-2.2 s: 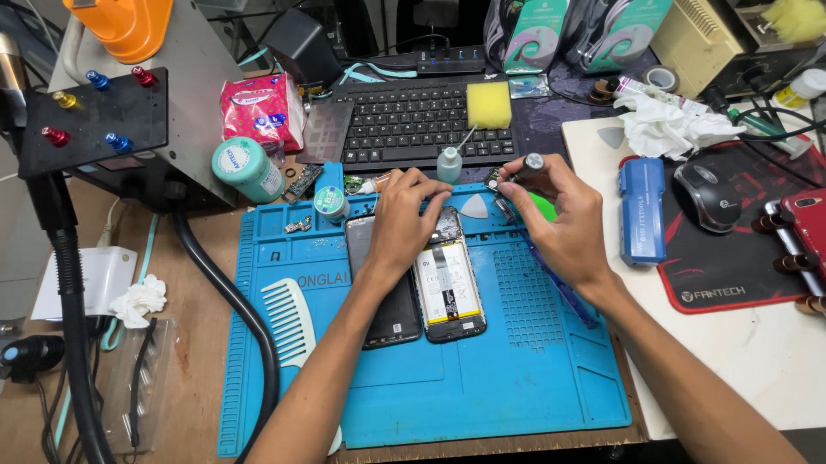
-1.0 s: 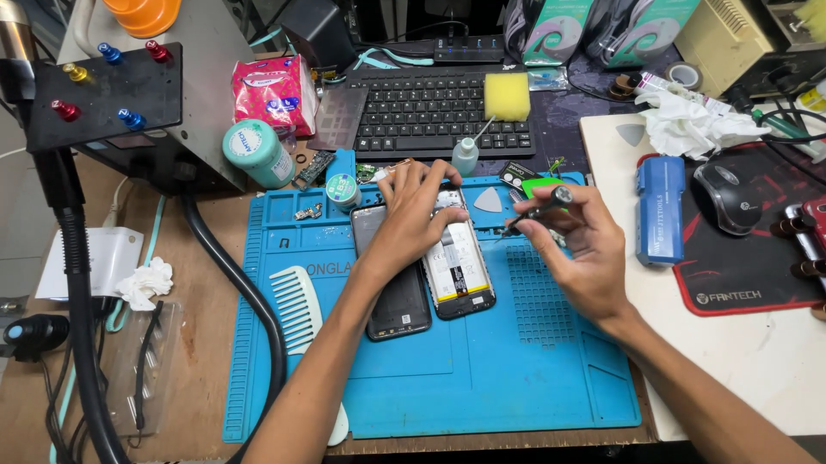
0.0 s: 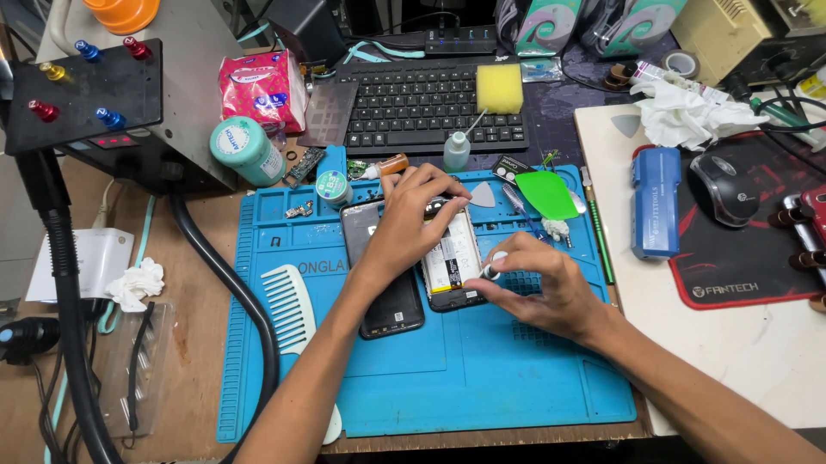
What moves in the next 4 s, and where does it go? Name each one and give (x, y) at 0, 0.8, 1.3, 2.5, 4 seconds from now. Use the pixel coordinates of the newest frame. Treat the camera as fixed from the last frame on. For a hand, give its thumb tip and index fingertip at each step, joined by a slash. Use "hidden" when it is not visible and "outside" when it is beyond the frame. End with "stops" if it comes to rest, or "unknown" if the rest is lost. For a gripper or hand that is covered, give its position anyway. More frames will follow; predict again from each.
left hand: (466, 201)/(467, 201) (463, 221)/(466, 220) (467, 246)/(466, 245) (479, 251)/(480, 251) (478, 256)/(478, 256)
right hand: (482, 283)/(498, 264) (481, 281)/(487, 273) (483, 274)/(487, 260) (501, 253)/(501, 232) (500, 257)/(505, 236)

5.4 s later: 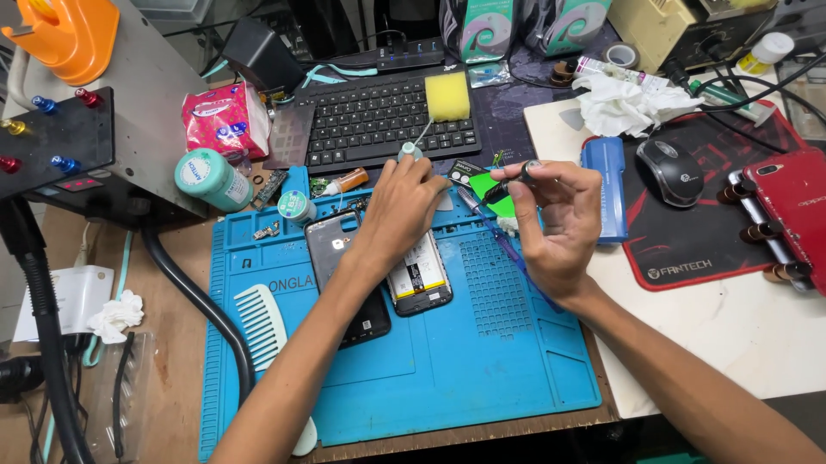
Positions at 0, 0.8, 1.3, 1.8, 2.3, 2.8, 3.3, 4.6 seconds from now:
opened smartphone with exposed battery: (414, 258) (414, 264) (430, 263) (432, 274) stops
black precision screwdriver: (506, 184) (506, 185) (508, 185) (528, 175) (497, 198) (486, 210) (474, 209) (437, 179)
left hand: (436, 191)/(442, 190) (409, 251)/(446, 238) (402, 243)/(414, 240) (448, 262)/(426, 248) (425, 272)/(390, 240) (433, 270)/(380, 209) (393, 207)/(417, 204) (400, 198)/(418, 209)
right hand: (517, 183)/(534, 171) (517, 182)/(533, 168) (518, 180)/(537, 167) (541, 168)/(562, 154) (505, 195)/(521, 182) (492, 207)/(503, 196) (480, 208)/(493, 194) (448, 172)/(453, 157)

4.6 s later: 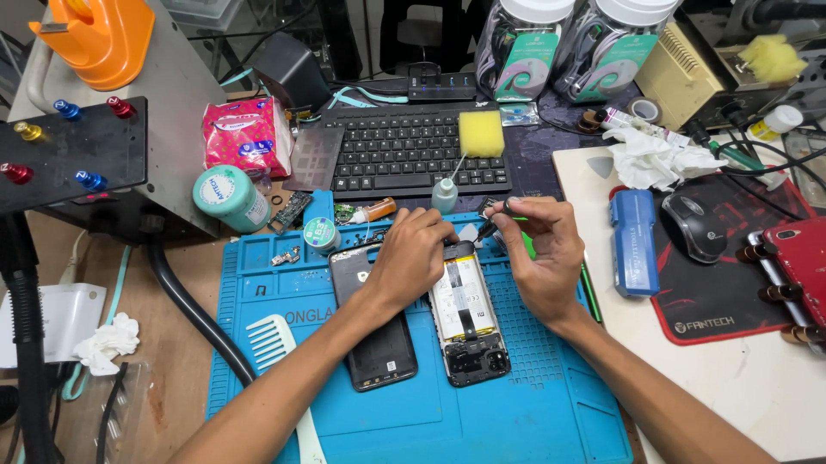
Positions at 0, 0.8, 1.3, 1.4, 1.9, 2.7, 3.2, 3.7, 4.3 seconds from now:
black precision screwdriver: (490, 223) (483, 226) (482, 227) (484, 227) (481, 228) (477, 225) (495, 213) (515, 205) (535, 197)
left hand: (435, 234)/(453, 246) (437, 236)/(443, 257) (443, 239)/(457, 251) (443, 240)/(457, 250) (454, 243)/(463, 245) (458, 240)/(458, 242) (470, 243)/(469, 239) (475, 237)/(477, 233) (482, 230)/(483, 230)
right hand: (502, 217)/(511, 204) (475, 231)/(497, 218) (482, 227)/(500, 208) (489, 221)/(504, 210) (487, 225)/(498, 212) (477, 235)/(486, 205) (495, 226)/(518, 191) (508, 218)/(538, 180) (527, 208)/(563, 177)

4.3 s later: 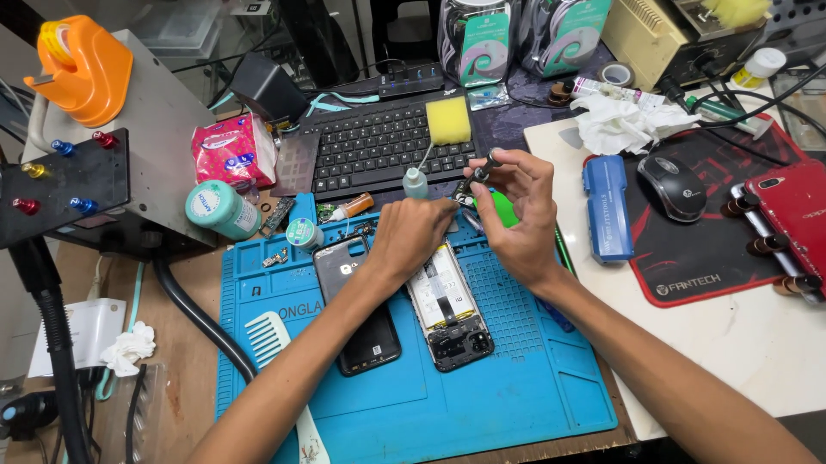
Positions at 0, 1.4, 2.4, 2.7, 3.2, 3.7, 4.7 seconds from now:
black precision screwdriver: (479, 175) (423, 216) (421, 216) (419, 216) (419, 222) (414, 212) (490, 157)
left hand: (450, 214)/(452, 214) (391, 198)/(402, 216) (376, 209)/(391, 165) (368, 207)/(386, 171) (372, 205)/(392, 171) (379, 199)/(400, 228) (446, 223)/(450, 220)
right hand: (475, 187)/(499, 152) (419, 227)/(435, 208) (429, 208)/(435, 197) (412, 226)/(427, 208) (417, 220)/(429, 212) (412, 224)/(423, 188) (481, 174)/(519, 133)

